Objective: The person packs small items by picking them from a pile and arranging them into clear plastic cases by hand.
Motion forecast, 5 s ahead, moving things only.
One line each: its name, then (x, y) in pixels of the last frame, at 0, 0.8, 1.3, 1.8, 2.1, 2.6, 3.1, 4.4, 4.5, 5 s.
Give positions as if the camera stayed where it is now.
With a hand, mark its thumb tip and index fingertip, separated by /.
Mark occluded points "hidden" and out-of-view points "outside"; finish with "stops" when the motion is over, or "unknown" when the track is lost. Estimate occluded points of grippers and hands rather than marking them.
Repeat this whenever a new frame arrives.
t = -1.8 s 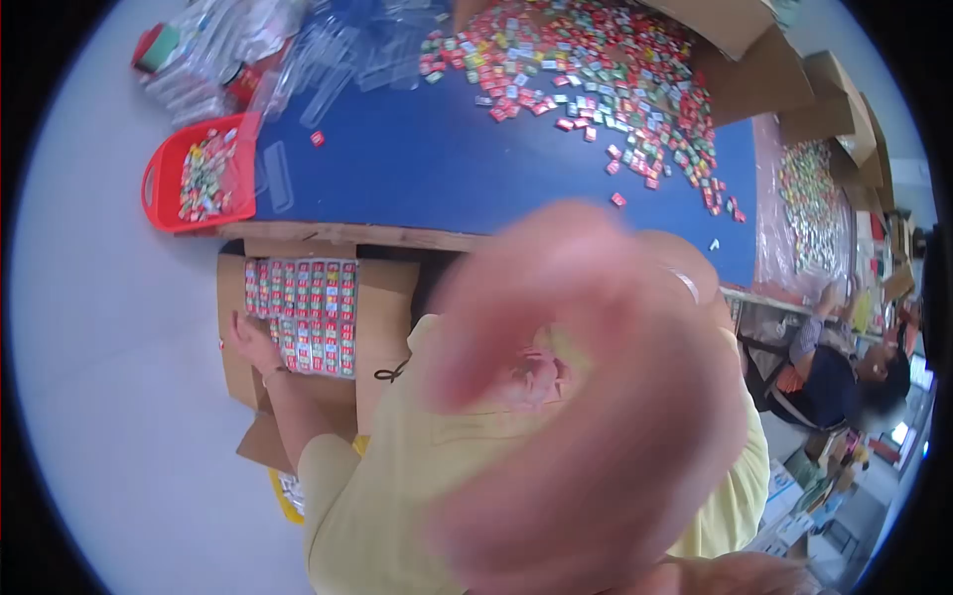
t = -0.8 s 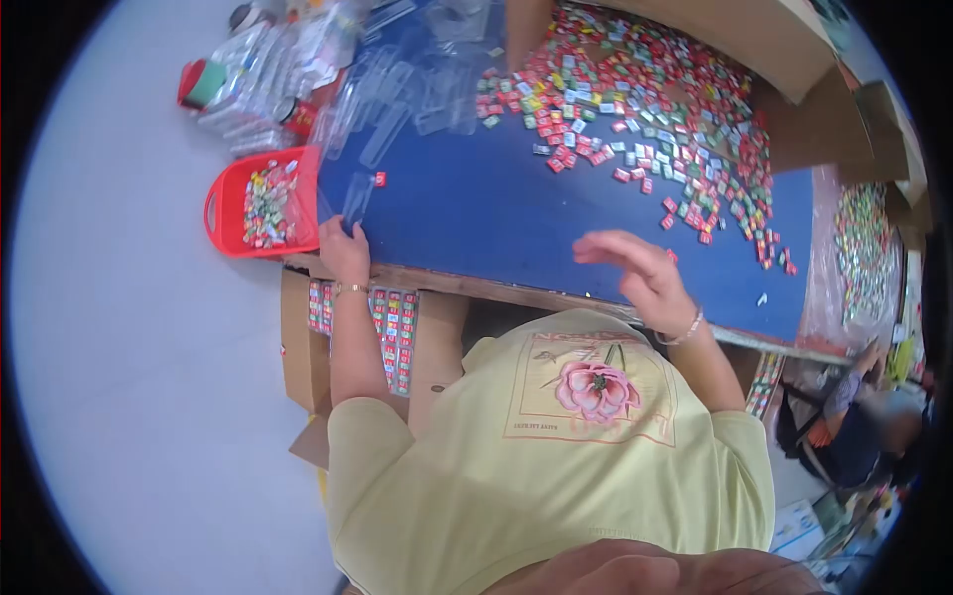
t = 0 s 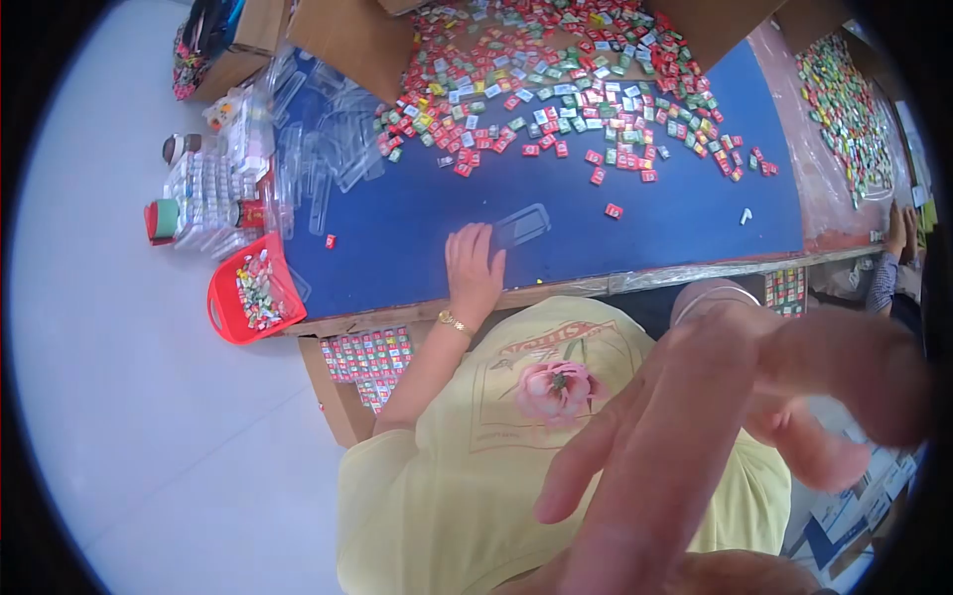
clear plastic case: (520, 228) (523, 231) (535, 242) (553, 246) (558, 252) (573, 261) stops
left hand: (502, 252)/(491, 227) (512, 258)/(511, 239) (521, 265)/(519, 254) (546, 195)/(536, 162) (538, 230)/(543, 208) (563, 216)/(569, 200) (559, 241)/(557, 221) (572, 237)/(576, 220) (571, 237)/(575, 220) (549, 221)/(551, 205)
right hand: (652, 543)/(577, 236) outside (521, 98)/(505, 68) (585, 186)/(577, 169) (588, 261)/(582, 245) (593, 209)/(594, 192) (585, 226)/(591, 215) (590, 220)/(597, 206) (586, 229)/(591, 216) (566, 218)/(573, 201)

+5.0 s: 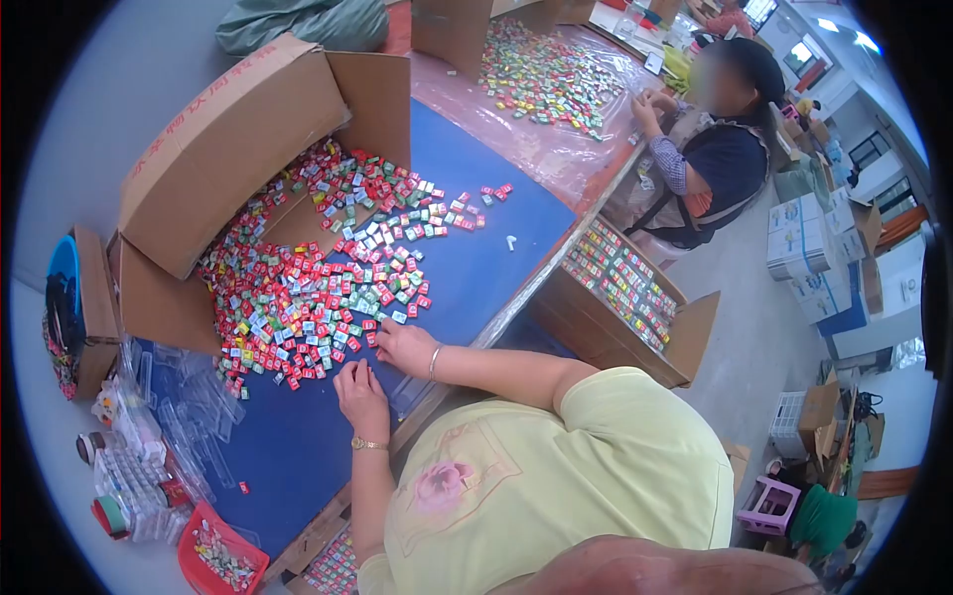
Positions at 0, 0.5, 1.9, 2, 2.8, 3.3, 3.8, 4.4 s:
row of small colorful packets: (383, 368) (367, 376) (367, 376) (367, 376) (372, 373) (376, 370) (359, 393) (379, 370)
left hand: (371, 372)/(364, 360) (355, 371)/(345, 359) (357, 522)/(330, 497) (350, 401)/(333, 401) (368, 389)/(359, 376) (367, 393)/(355, 379) (362, 404)/(344, 388) (376, 392)/(365, 373)
right hand: (382, 361)/(378, 345) (391, 354)/(385, 341) (410, 336)/(403, 327) (403, 347)/(393, 335) (389, 360)/(374, 347) (390, 331)/(375, 321) (373, 389)/(354, 387) (395, 366)/(378, 358)

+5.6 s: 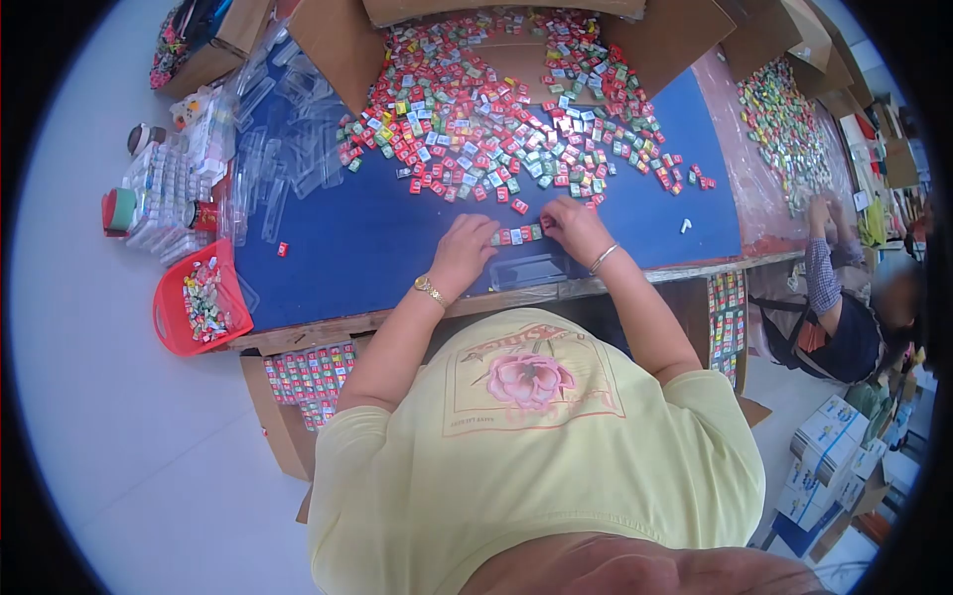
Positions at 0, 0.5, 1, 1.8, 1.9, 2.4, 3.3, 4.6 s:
clear plastic case: hidden hidden hidden (293, 183) (335, 184) (484, 234) (503, 251) (503, 251)
row of small colorful packets: (517, 235) (530, 262) (523, 262) (515, 274) stops
left hand: (492, 254)/(497, 226) (509, 272)/(514, 255) (494, 266)/(496, 250) (316, 195)/(315, 190) (340, 207)/(340, 204) (478, 235)/(476, 225) (487, 217)/(490, 200) (502, 228)/(502, 204)
right hand: (548, 231)/(540, 212) (555, 263)/(545, 246) (555, 259)/(553, 240) (534, 263)/(529, 247) (538, 254)/(534, 238) (515, 212)/(517, 198) (527, 210)/(520, 189) (524, 221)/(518, 207)

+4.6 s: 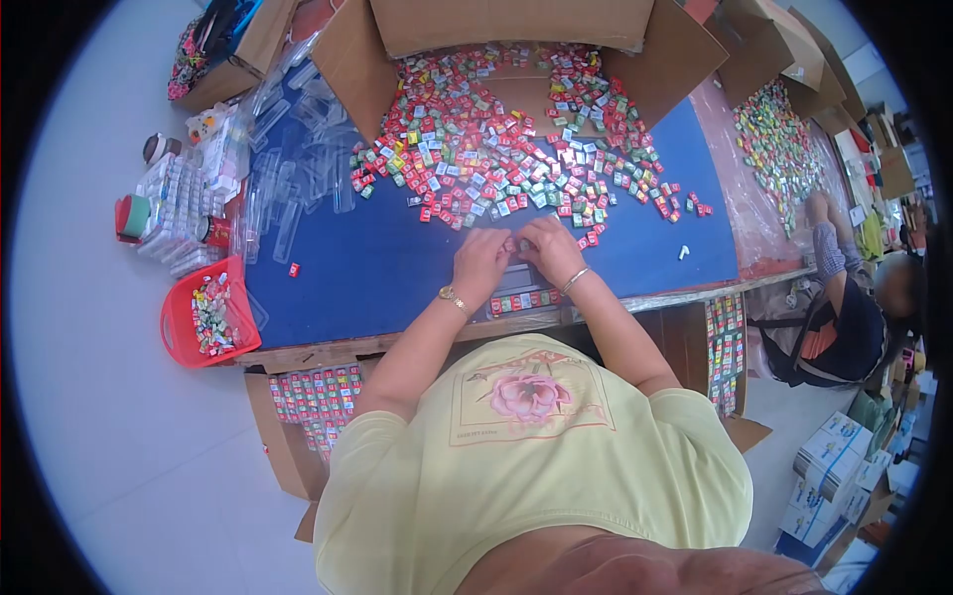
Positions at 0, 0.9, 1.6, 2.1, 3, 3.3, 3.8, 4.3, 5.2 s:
clear plastic case: (515, 278) (515, 278) (515, 278) (515, 278) (515, 278) (515, 278) (507, 274) (502, 258) (517, 299)
row of small colorful packets: (512, 245) (508, 246) (512, 248) (508, 251) (508, 250) (503, 249) (508, 274) (501, 258) (516, 301)
left hand: (507, 256)/(509, 234) (486, 259)/(490, 237) (498, 259)/(498, 237) (481, 244)/(481, 227) (482, 265)/(483, 243) (487, 265)/(491, 245) (480, 288)/(479, 275) (388, 236)/(383, 230) (467, 273)/(469, 244)
right hand: (529, 250)/(523, 236) (526, 254)/(522, 235) (572, 232)/(570, 216) (543, 247)/(537, 231) (531, 256)/(523, 235) (526, 255)/(516, 238) (538, 270)/(536, 259) (523, 268)/(521, 254) (544, 296)/(543, 285)

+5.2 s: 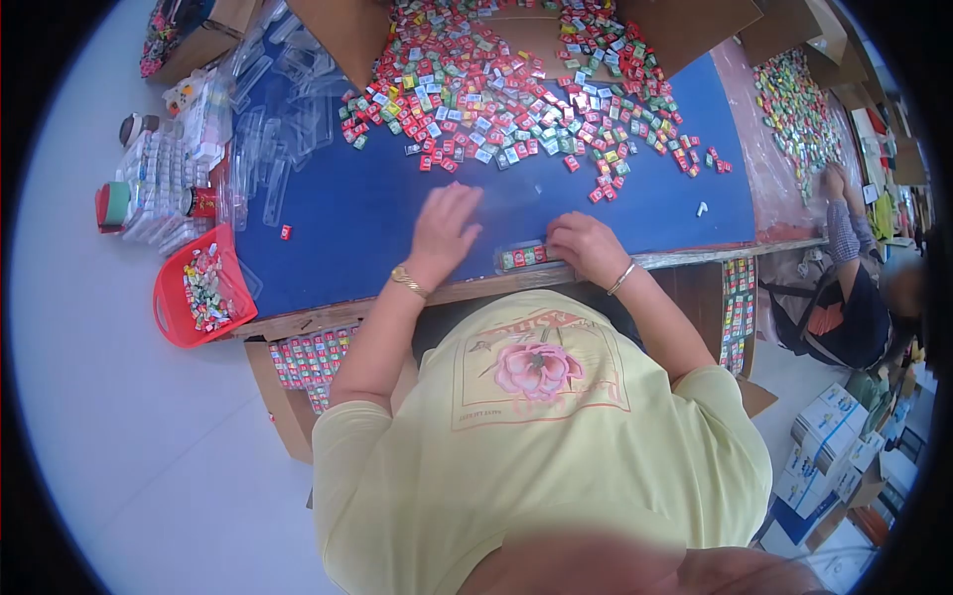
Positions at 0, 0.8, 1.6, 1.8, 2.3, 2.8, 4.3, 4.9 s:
clear plastic case: (506, 196) (514, 218) stops
row of small colorful packets: hidden hidden (515, 178) (518, 182) (519, 182) (488, 186) (510, 185) (499, 187)
left hand: (473, 226)/(476, 195) (499, 180)/(503, 163) (502, 192)/(507, 171) (503, 199)/(507, 174) (503, 197)/(506, 174) (486, 200)/(485, 174) (505, 197)/(502, 169) (494, 202)/(494, 182)
right hand: (558, 251)/(557, 239) (527, 173)/(531, 164) (533, 186)/(527, 169) (534, 178)/(527, 165) (536, 161)/(529, 155) (495, 186)/(496, 175) (538, 185)/(542, 175) (520, 186)/(508, 180)

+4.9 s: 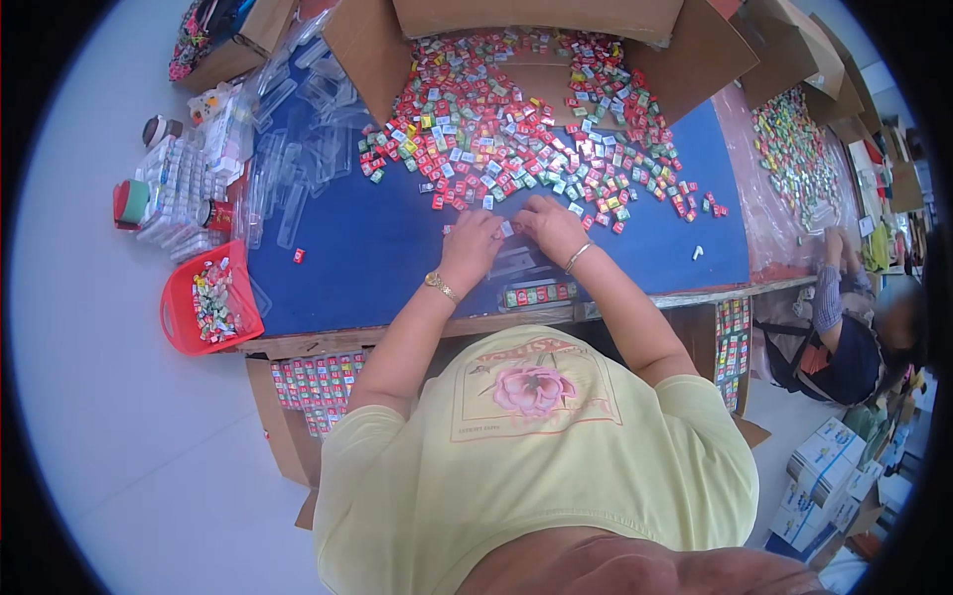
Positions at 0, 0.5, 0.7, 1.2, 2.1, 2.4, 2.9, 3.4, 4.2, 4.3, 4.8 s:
left hand: (501, 243)/(501, 223) (503, 246)/(505, 224) (491, 248)/(490, 226) (496, 251)/(484, 233) (463, 250)/(462, 228) (450, 245)/(453, 225) (465, 244)/(458, 227) (477, 253)/(470, 230) (487, 248)/(488, 221) stops
right hand: (526, 229)/(515, 222) (533, 235)/(529, 217) (527, 234)/(523, 219) (520, 229)/(521, 218) (561, 217)/(556, 204) (563, 224)/(558, 212) (580, 241)/(585, 231) (543, 227)/(538, 209) (528, 233)/(514, 214) stops

